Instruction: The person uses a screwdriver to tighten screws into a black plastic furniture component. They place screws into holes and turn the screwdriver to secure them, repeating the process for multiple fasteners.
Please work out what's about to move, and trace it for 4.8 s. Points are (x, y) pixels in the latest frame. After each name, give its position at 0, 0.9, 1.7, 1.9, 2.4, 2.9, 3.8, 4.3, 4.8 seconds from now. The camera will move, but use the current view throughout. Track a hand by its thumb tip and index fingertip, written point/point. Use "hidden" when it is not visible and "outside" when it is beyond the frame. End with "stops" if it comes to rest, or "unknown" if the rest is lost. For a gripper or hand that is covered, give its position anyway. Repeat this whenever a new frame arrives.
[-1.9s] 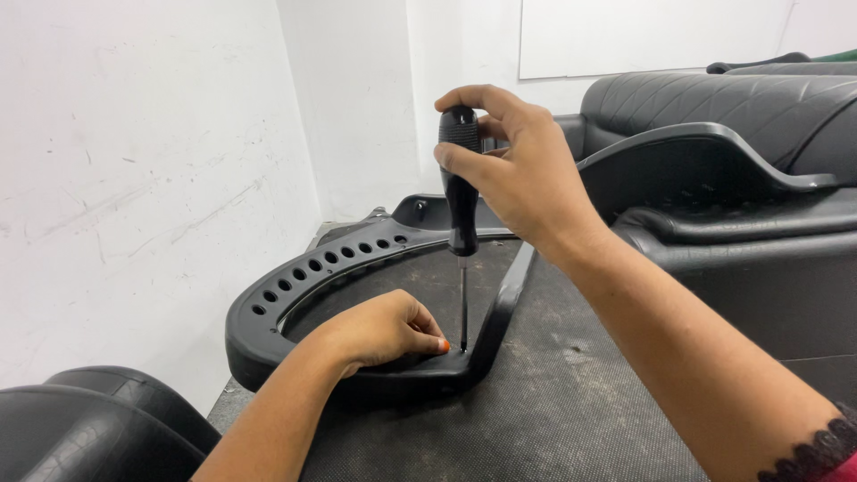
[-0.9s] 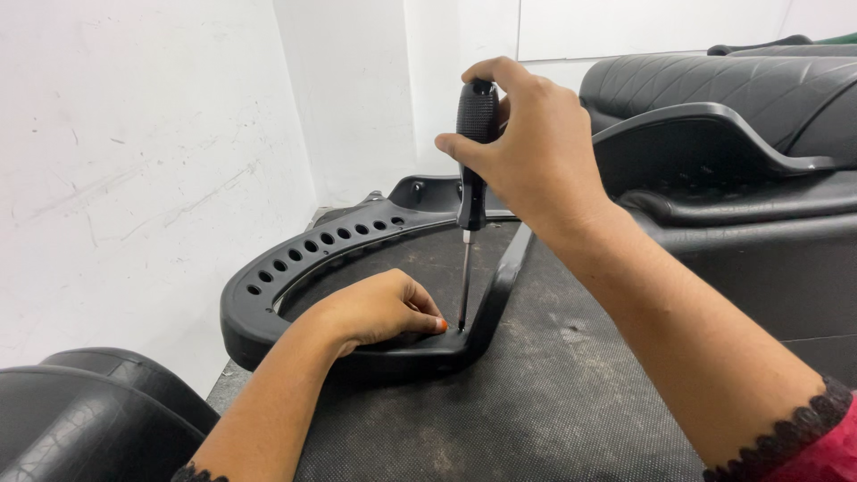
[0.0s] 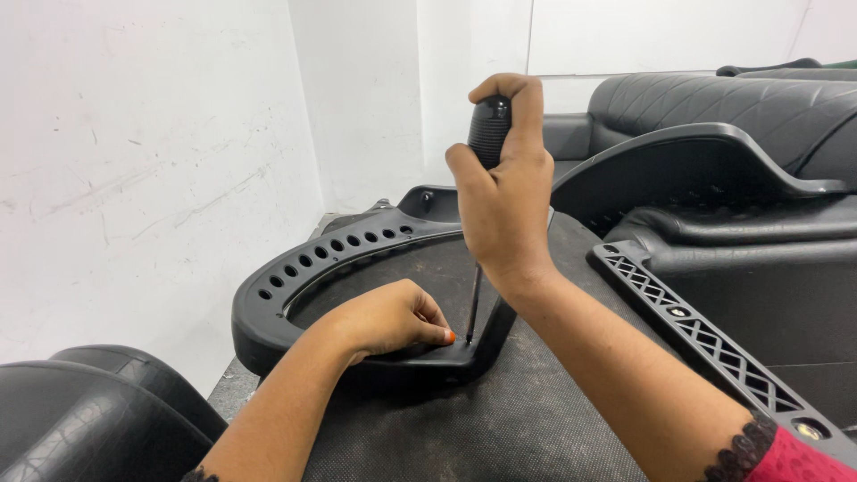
black-handled screwdriver: (483, 214) (452, 218) (479, 221) (461, 224) (471, 219) (444, 220) (492, 210) (506, 213) (498, 215)
right hand: (464, 148)/(481, 100) (389, 116)/(403, 110) (461, 50)/(467, 109) (429, 64)/(443, 118) (455, 85)/(452, 116) (440, 81)/(413, 108) (470, 131)/(497, 93) (478, 187)/(531, 87) (489, 205)/(520, 103)

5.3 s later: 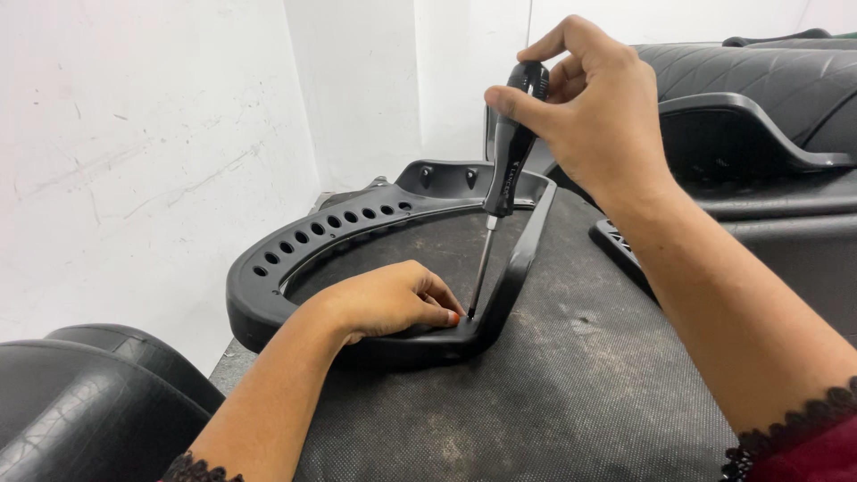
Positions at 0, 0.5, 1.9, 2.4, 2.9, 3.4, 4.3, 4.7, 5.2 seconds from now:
black-handled screwdriver: (503, 186) (492, 186) (486, 185) (483, 184) (501, 188) (497, 187) (472, 183) (479, 185) (481, 187)
right hand: (490, 95)/(527, 65) (504, 103)/(507, 59) (470, 70)/(487, 59) (497, 61)/(477, 55) (514, 39)/(509, 49) (484, 55)/(502, 61) (460, 74)/(459, 49) (472, 56)/(470, 49) (452, 67)/(477, 62)

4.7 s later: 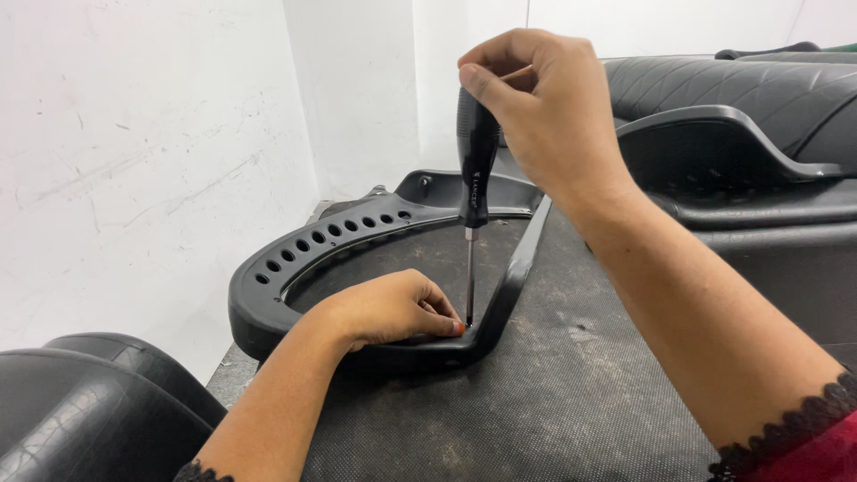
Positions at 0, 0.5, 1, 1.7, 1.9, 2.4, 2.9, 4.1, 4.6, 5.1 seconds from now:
left hand: (460, 330)/(454, 331) (460, 332)/(454, 332) (460, 331)/(455, 331) (461, 333)/(454, 331) (461, 332)/(455, 332) (461, 331)/(455, 330) (461, 332)/(456, 331) (470, 329)/(444, 333) (444, 319)/(440, 321) (447, 320)/(439, 329)
right hand: (467, 71)/(466, 65) (449, 82)/(473, 77) (461, 79)/(478, 80) (477, 89)/(477, 72) (474, 84)/(495, 74) (471, 86)/(480, 79) (464, 88)/(477, 83) (442, 104)/(473, 77) (470, 104)/(466, 69) (458, 96)/(472, 66)

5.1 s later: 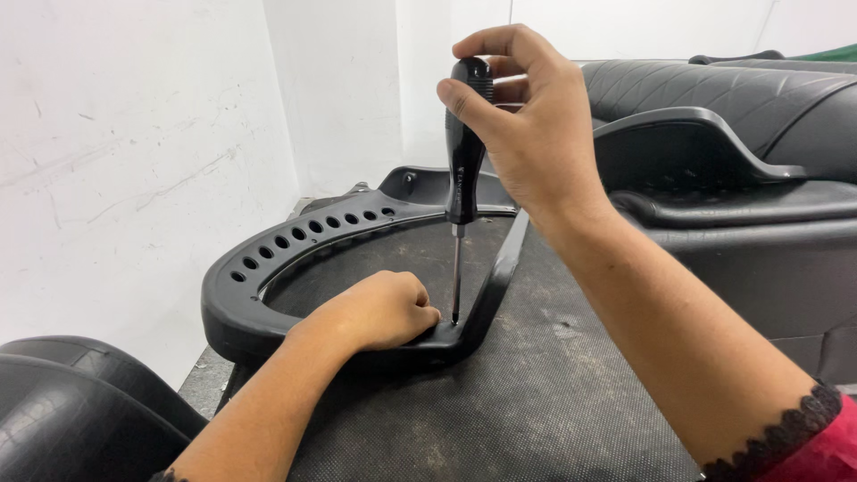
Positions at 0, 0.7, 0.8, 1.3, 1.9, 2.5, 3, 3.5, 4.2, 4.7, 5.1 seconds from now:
left hand: (430, 316)/(422, 325) (437, 310)/(416, 325) (437, 311)/(418, 323) (439, 306)/(415, 327) (439, 310)/(414, 328) (439, 310)/(412, 327) (438, 309)/(408, 335) (440, 310)/(414, 330) stops
right hand: (443, 87)/(458, 57) (435, 76)/(442, 43) (442, 76)/(444, 36) (441, 83)/(462, 67) (432, 66)/(463, 62) (460, 59)/(444, 59) (469, 65)/(463, 71) (435, 76)/(464, 65) (433, 76)/(463, 65) (479, 61)/(451, 60) (443, 87)/(466, 70)

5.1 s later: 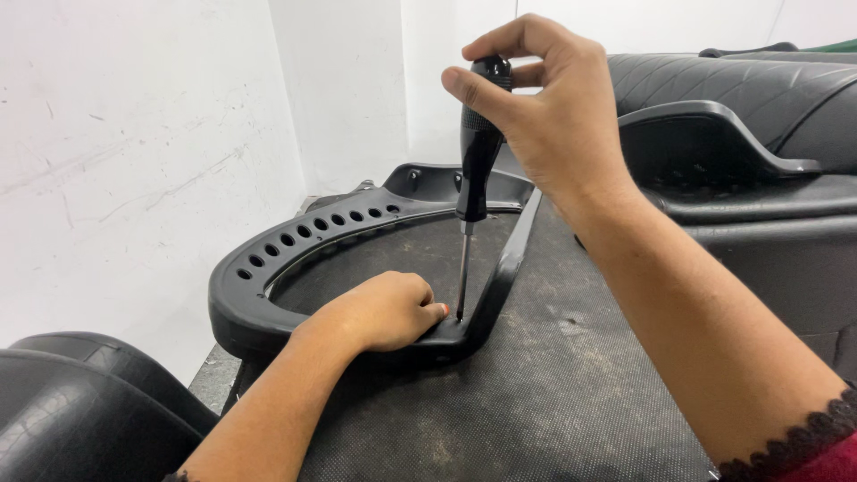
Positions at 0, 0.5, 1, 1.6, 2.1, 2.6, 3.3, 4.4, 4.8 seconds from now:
black-handled screwdriver: (474, 187) (462, 185) (477, 189) (482, 188) (497, 188) (490, 190) (481, 188) (470, 188) (471, 188)
right hand: (448, 83)/(471, 65) (455, 73)/(451, 35) (450, 92)/(477, 57) (466, 83)/(489, 55) (511, 83)/(517, 48) (485, 75)/(503, 67) (466, 69)/(488, 62) (477, 61)/(459, 47) (470, 61)/(463, 50)

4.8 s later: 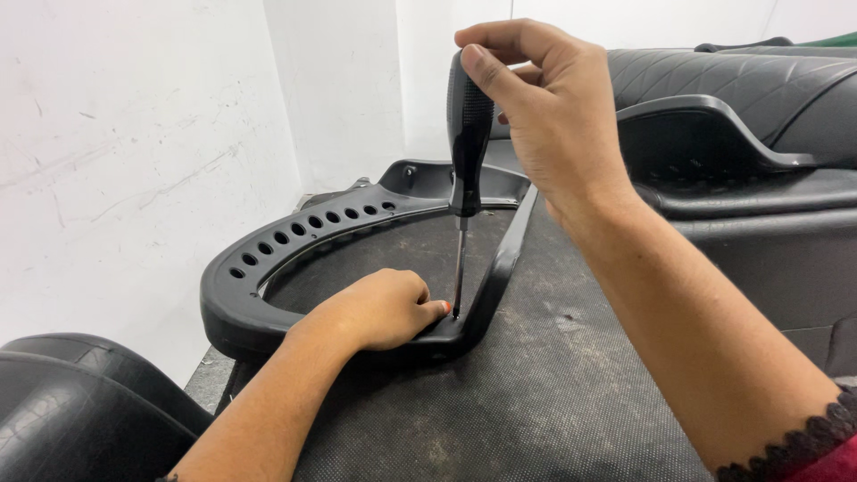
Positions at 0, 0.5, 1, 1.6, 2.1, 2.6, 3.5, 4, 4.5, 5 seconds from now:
right hand: (463, 57)/(456, 46) (442, 65)/(459, 50) (478, 67)/(462, 40) (453, 83)/(473, 51) (447, 83)/(470, 61) (465, 75)/(465, 46) (461, 68)/(474, 50) (468, 77)/(476, 50) (460, 75)/(491, 58) (473, 77)/(466, 46)

